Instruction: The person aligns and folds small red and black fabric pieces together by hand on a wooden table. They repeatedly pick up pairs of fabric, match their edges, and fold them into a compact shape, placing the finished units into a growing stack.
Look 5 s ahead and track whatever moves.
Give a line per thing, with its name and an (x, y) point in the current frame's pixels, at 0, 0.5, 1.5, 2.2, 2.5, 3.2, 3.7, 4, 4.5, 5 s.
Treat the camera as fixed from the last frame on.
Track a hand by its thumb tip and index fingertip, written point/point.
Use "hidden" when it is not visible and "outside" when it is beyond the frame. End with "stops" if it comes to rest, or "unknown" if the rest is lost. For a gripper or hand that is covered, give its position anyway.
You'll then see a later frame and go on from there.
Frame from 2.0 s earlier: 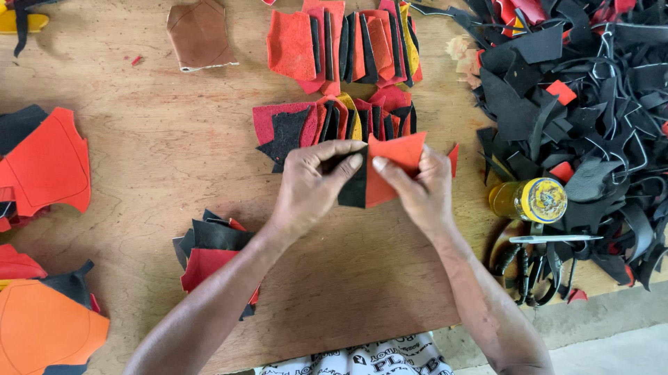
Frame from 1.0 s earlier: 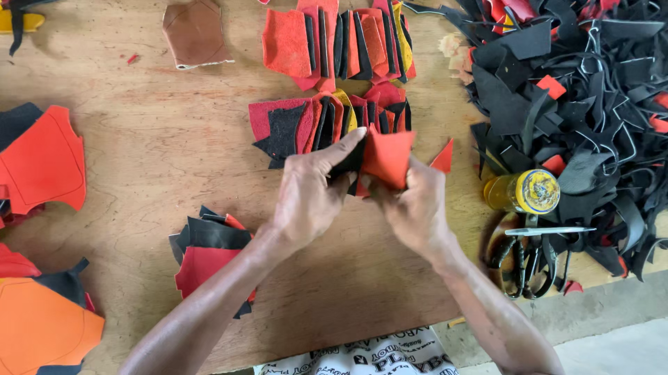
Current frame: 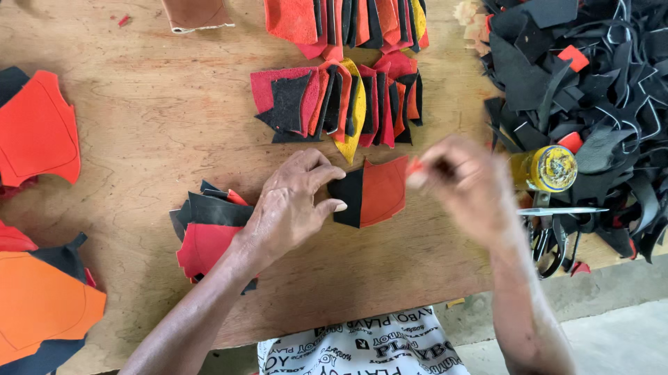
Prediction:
joined red-and-black fabric panel: (369, 194) (358, 199) (360, 201) (368, 195) (355, 201) (358, 201) (374, 194) (357, 182) (346, 193) (350, 196)
small red triangular scrap: (414, 167) (357, 153) (355, 177) (365, 144) (360, 150) (349, 163) (421, 143) (425, 147) (431, 154) (431, 154)
left hand: (342, 208)/(339, 176) (337, 208)/(337, 184) (339, 208)/(338, 180) (339, 208)/(337, 192) (337, 206)/(338, 193) (335, 213)/(336, 176) (349, 217)/(346, 178) (331, 191)/(327, 154) (326, 177)/(327, 164) (337, 182)/(332, 173)
right hand: (411, 178)/(420, 172) (365, 163)/(370, 159) (362, 180)/(372, 179) (362, 152)/(374, 149) (359, 203)/(363, 194) (351, 173)/(367, 167) (421, 150)/(427, 119) (361, 180)/(367, 150) (343, 170)/(346, 155) (344, 167)/(345, 149)

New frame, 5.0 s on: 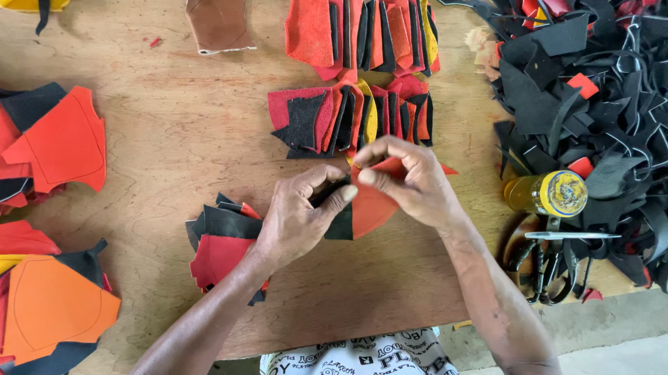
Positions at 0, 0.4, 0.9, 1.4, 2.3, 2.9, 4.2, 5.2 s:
joined red-and-black fabric panel: (363, 206) (351, 190) (352, 192) (240, 240) (213, 245) stops
red-orange fabric piece: hidden hidden hidden hidden hidden hidden (437, 125) (382, 149)
small black fabric piece: hidden hidden hidden hidden hidden hidden (450, 115) (402, 167)
left hand: (352, 192)/(347, 183) (334, 175)/(332, 182) (210, 142)/(275, 145) (84, 157)/(196, 144) (348, 177)/(350, 164) (432, 185)/(445, 124) (401, 155)/(432, 119) (362, 142)/(380, 133)
right hand: (359, 178)/(361, 161) (366, 201)/(373, 160) (374, 192)/(376, 169) (258, 236)/(250, 196) (408, 168)/(422, 139) (449, 139)/(472, 107) (456, 141)/(460, 110) (414, 180)/(413, 150)

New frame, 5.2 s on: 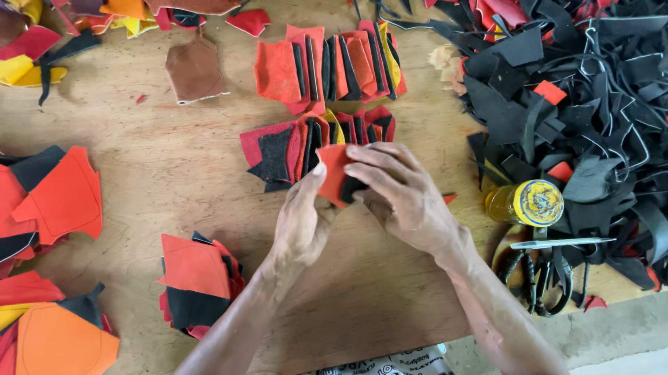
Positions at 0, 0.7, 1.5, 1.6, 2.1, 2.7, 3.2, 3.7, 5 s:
red-orange fabric piece: (332, 173) (334, 212) (323, 207) (323, 205) (313, 213) (316, 207) (319, 209) stops
small black fabric piece: (353, 187) (344, 238) (388, 182) (376, 183) (354, 194) (350, 193) stops
left hand: (315, 168)/(335, 157) (335, 197)/(338, 195) (317, 192)/(304, 185) (309, 204)/(292, 194) (317, 195)/(318, 177) (314, 189)/(317, 170) (318, 192)/(320, 172) stops
right hand: (364, 199)/(352, 172) (352, 246)/(357, 233) (397, 179)/(388, 162) (379, 178)/(373, 162) (355, 187)/(354, 172) (350, 187)/(350, 172) stops

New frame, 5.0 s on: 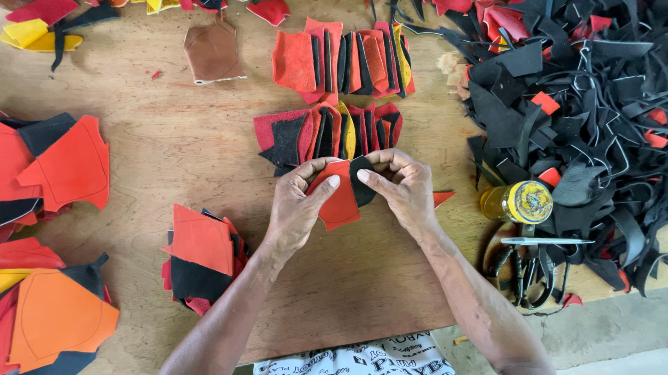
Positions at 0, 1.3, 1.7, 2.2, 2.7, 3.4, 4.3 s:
red-orange fabric piece: (336, 197) (339, 214) (342, 215) (331, 198) (331, 200) (335, 202) (332, 196)
small black fabric piece: (362, 181) (364, 196) (365, 199) (362, 190) stops
left hand: (339, 179)/(341, 163) (348, 187)/(349, 179) (350, 188)/(350, 181) (343, 189)/(345, 167) stops
right hand: (362, 174)/(366, 163) (357, 182)/(359, 173) (356, 181)/(360, 178) (357, 181)/(355, 177) (356, 180)/(357, 180) (356, 180)/(362, 183) (359, 186)/(357, 179)

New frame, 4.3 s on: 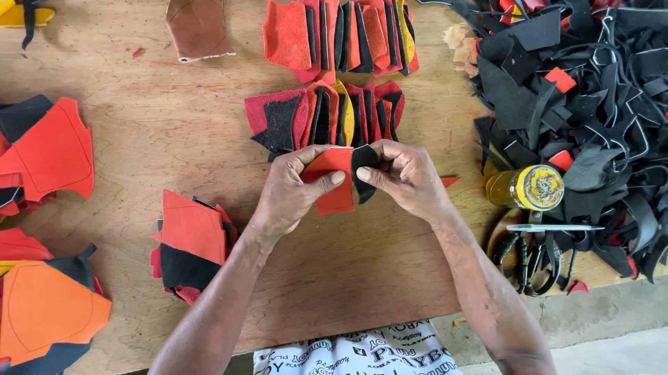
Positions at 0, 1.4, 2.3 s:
red-orange fabric piece: (332, 182) (337, 190) (347, 197)

